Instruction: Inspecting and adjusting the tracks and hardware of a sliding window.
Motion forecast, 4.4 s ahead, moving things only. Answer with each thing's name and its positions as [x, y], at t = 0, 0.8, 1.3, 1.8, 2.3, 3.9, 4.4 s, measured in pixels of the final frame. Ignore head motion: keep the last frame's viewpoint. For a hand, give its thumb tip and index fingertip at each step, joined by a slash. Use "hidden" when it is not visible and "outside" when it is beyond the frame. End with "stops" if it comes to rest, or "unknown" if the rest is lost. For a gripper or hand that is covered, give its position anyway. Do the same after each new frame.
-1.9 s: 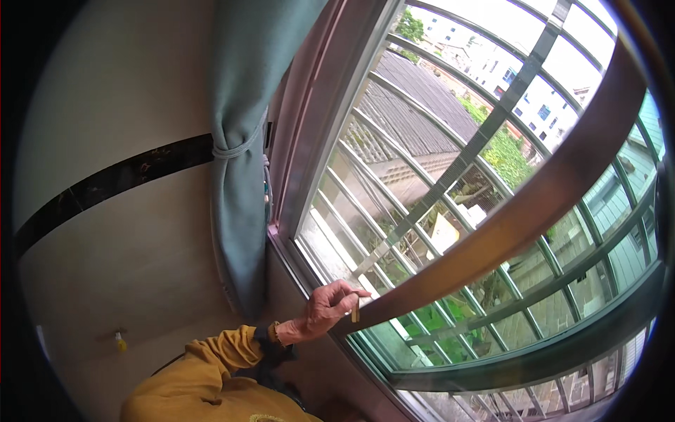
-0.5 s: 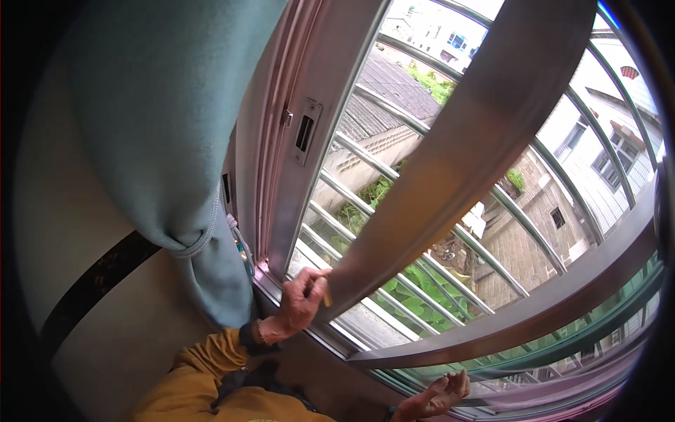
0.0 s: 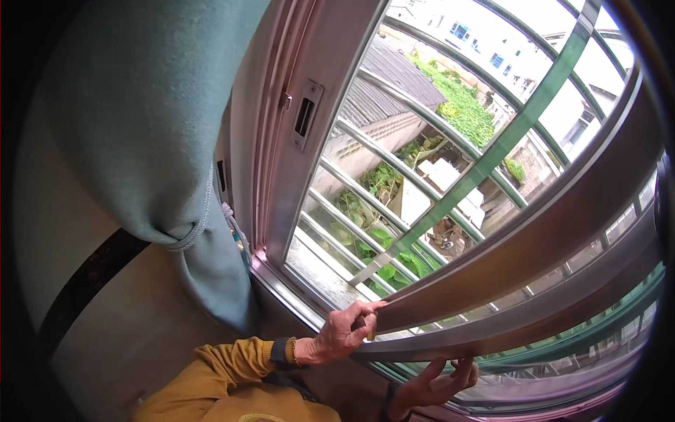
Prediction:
sliding window sash with plain brown metal frame: [548, 234] [605, 280] [644, 242] [640, 250] [600, 266] [524, 366] [524, 366]
small thin brass-colored tool: [371, 331] [393, 352] hidden hidden hidden [359, 364] [366, 373]
left hand: [375, 322]/[376, 313] [400, 336]/[409, 335] [284, 211]/[284, 202] [325, 275]/[330, 268] [371, 334]/[378, 339] [360, 356]/[360, 360] [340, 351]/[340, 347]
right hand: [446, 361]/[472, 356] [444, 350]/[441, 342] [380, 346]/[379, 335] [383, 366]/[392, 347] [400, 350]/[403, 346] [363, 368]/[355, 361] [366, 379]/[360, 379]

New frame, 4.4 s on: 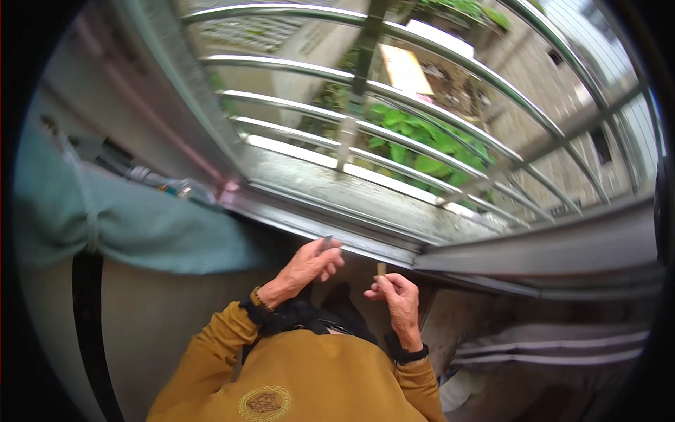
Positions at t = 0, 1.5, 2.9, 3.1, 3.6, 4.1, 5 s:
sliding window sash with recessed latch: [169, 69] [169, 69] [169, 69] [169, 69] [169, 69] [169, 69] outside
small thin brass-colored tool: [381, 271] [413, 359] hidden hidden [374, 309] [385, 296] hidden
small white stick: hidden [421, 357] [386, 372] [345, 338] [216, 190] hidden hidden
left hand: [340, 255]/[342, 248] [432, 350]/[428, 352] [394, 378]/[401, 380] [358, 362]/[374, 361] [203, 164]/[186, 140] [191, 134]/[192, 121] [216, 131]/[231, 132]
right hand: [382, 279]/[377, 280] [403, 373]/[394, 370] [385, 369]/[368, 357] [362, 353]/[342, 352] [373, 318]/[361, 320] [388, 298]/[377, 300] [382, 251]/[375, 254]

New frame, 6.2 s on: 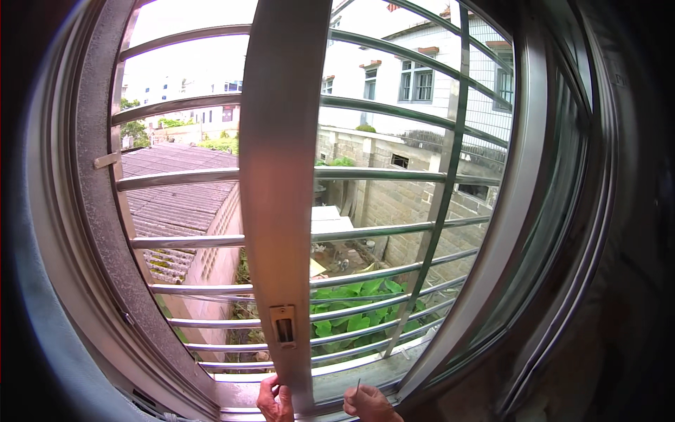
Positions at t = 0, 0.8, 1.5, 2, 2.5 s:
sliding window sash with recessed latch: [276, 216] [349, 211] [350, 245] stops
small thin brass-colored tool: [358, 387] [398, 383] hidden hidden hidden
left hand: [283, 386]/[276, 376] [311, 363]/[311, 353] [417, 395]/[433, 389] [291, 354]/[315, 354] [309, 307]/[316, 306]
right hand: [360, 389]/[351, 393] [395, 386]/[388, 393] [409, 393]/[401, 403] [383, 402]/[362, 400] [393, 412]/[383, 415]

